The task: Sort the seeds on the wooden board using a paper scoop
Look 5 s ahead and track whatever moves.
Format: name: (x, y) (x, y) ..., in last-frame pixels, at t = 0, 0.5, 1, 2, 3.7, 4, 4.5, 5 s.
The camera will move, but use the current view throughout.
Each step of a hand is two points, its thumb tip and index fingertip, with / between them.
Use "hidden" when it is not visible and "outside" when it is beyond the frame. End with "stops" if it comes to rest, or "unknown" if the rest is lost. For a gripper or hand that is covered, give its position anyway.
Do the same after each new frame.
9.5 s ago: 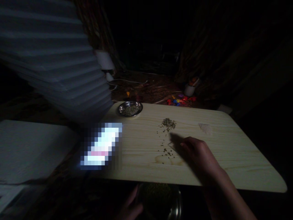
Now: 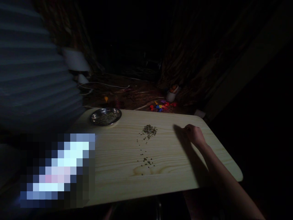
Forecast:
clear plastic triangular scoop: (185, 132) (187, 134) (159, 152) (151, 147) (145, 145) (140, 143) (132, 153) (145, 146)
right hand: (186, 130)/(184, 130) (187, 129)/(187, 130) (160, 147)/(159, 147) (154, 142)/(153, 142) (147, 139)/(146, 141) (142, 138)/(142, 139) (136, 147)/(135, 148) (155, 146)/(153, 147)

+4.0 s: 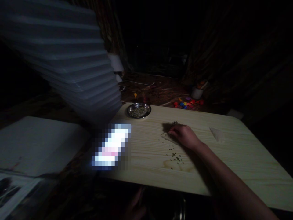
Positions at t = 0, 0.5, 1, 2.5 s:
clear plastic triangular scoop: (168, 137) (162, 145) (174, 140) (160, 166)
large steel bowl of green seeds: (163, 205) (163, 206) hidden (151, 206)
small batch of green seeds: (175, 158) (175, 158) (175, 158) (148, 185)
right hand: (171, 133)/(170, 133) (165, 140)/(164, 140) (185, 142)/(182, 143) (163, 160)/(162, 162)

